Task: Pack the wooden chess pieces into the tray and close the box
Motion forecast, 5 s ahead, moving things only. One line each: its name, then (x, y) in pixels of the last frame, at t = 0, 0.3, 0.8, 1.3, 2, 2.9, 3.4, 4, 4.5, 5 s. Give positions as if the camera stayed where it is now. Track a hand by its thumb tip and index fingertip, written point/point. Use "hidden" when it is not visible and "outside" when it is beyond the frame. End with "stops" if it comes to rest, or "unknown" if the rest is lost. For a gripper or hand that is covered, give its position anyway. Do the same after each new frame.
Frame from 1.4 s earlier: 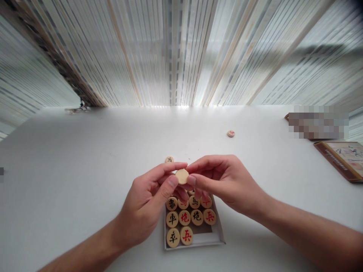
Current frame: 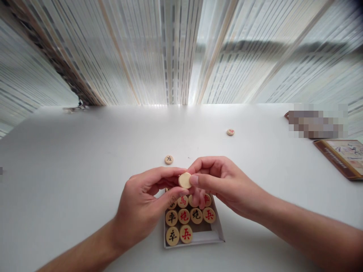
round wooden chess piece with black character: (185, 181) (187, 182) (188, 184) (186, 182) (188, 185) (193, 189) (193, 195) (201, 199) (202, 240) (200, 236)
left hand: (187, 189)/(189, 173) (187, 192)/(192, 178) (187, 194)/(192, 179) (192, 194)/(191, 175) (188, 195)/(193, 179) (192, 193)/(197, 202) (194, 191)/(203, 211) (185, 181)/(196, 187) (177, 171)/(186, 180) (177, 172)/(186, 181)
right hand: (181, 188)/(187, 184) (179, 200)/(189, 186) (183, 210)/(191, 186) (185, 213)/(188, 184) (181, 203)/(189, 190) (193, 197)/(187, 192) (203, 192)/(195, 194) (203, 205)/(196, 200) (206, 236)/(199, 244) (206, 235)/(200, 243)

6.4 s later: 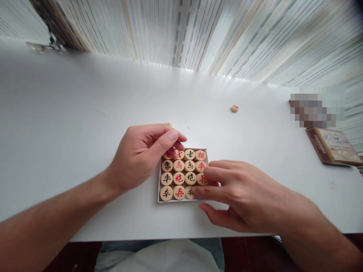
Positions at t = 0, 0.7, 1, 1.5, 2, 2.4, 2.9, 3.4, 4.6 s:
round wooden chess piece with black character: (168, 124) (168, 124) (168, 124) (166, 126) (162, 117) (174, 128) (194, 156) (199, 163) (205, 166)
left hand: (178, 132)/(186, 143) (137, 94)/(150, 103) (152, 108)/(157, 113) (169, 129)/(169, 121) (166, 122)/(163, 116) (179, 129)/(169, 125) (201, 159)/(197, 151) (204, 167)/(211, 155) (207, 180)/(220, 157)
right hand: (202, 202)/(194, 200) (202, 207)/(201, 207) (204, 208)/(202, 209) (208, 177)/(207, 188) (207, 176)/(213, 188) (206, 166)/(212, 181) (199, 167)/(200, 169) (200, 163)/(206, 174) (189, 179)/(204, 173)

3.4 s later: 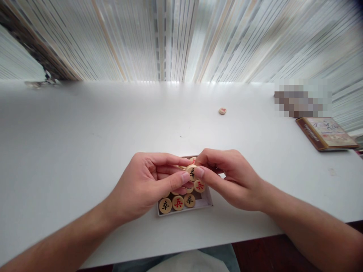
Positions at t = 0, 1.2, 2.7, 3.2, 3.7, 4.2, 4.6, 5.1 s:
round wooden chess piece with black character: (192, 173) (198, 175) (198, 181) (197, 182) (196, 175) (194, 170) stops
left hand: (196, 177)/(200, 164) (200, 189)/(208, 167) (202, 198)/(211, 176) (197, 193)/(211, 172) (195, 180)/(207, 166) (188, 176)/(197, 162) (189, 177)/(196, 163) (197, 182)/(203, 161)
right hand: (192, 173)/(201, 183) (184, 191)/(198, 182) (184, 204)/(201, 190) (193, 210)/(201, 187) (194, 202)/(195, 181) (195, 182)/(187, 165) (195, 179)/(190, 160) (198, 173)/(198, 168)

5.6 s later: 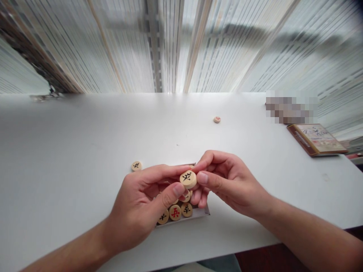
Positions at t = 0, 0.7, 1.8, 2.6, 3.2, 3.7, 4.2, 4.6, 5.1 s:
round wooden chess piece with black character: (188, 179) (190, 180) (190, 182) (192, 190) (194, 192) (195, 200) (190, 187) (189, 184) (188, 187)
left hand: (190, 183)/(204, 167) (186, 180)/(198, 171) (191, 194)/(195, 173) (192, 197)/(204, 183) (193, 200)/(202, 183) (191, 210)/(195, 198) (187, 192)/(197, 181) (188, 193)/(190, 179) (193, 195)/(188, 189)
right hand: (195, 175)/(196, 175) (193, 193)/(191, 180) (189, 183)/(192, 191) (184, 207)/(196, 193) (186, 216)/(195, 193) (195, 238)/(190, 202) (188, 195)/(189, 195) (188, 192)/(190, 180) (188, 201)/(188, 182)

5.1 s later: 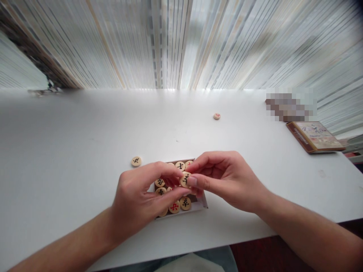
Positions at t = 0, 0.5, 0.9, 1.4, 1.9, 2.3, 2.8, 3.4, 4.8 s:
round wooden chess piece with black character: (186, 180) (185, 205) stops
round wooden chess piece with black character: (136, 162) (136, 162) (136, 162) (136, 162) (136, 162) (136, 162) (136, 159) (136, 160) (171, 173)
left hand: (191, 188)/(186, 182) (175, 171)/(178, 173) (175, 172)/(180, 176) (176, 172)/(181, 174) (129, 125)/(134, 131) (139, 153)/(136, 150) (140, 164)/(136, 161) (142, 163)/(137, 161) (181, 181)/(173, 169)
right hand: (186, 192)/(186, 175) (194, 209)/(194, 213) (195, 203)/(188, 212) (192, 202)/(188, 213) (189, 199)/(193, 212) (198, 146)/(203, 159) (196, 145)/(202, 155) (194, 190)/(182, 159) (182, 179)/(184, 185)

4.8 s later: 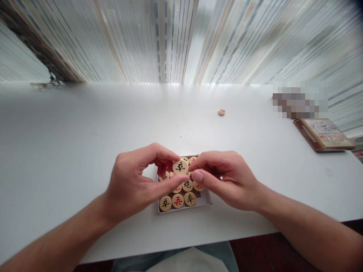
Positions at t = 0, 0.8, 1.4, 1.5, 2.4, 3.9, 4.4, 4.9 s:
round wooden chess piece with black character: (180, 168) (189, 176) (194, 175) (194, 174) hidden (202, 183) (198, 181) (199, 175)
left hand: (187, 177)/(178, 165) (190, 173)/(192, 175) (197, 186)/(205, 169) (196, 186)/(205, 168) (201, 193)/(213, 183) (197, 197)/(215, 186) (196, 195)/(206, 177) (189, 181)/(204, 172)
right hand: (188, 175)/(189, 181) (190, 181)/(197, 190) (191, 170)/(204, 190) (193, 167)/(203, 189) (186, 196)/(205, 205) (184, 209)/(214, 204) (190, 213)/(207, 200) (192, 186)/(202, 188)

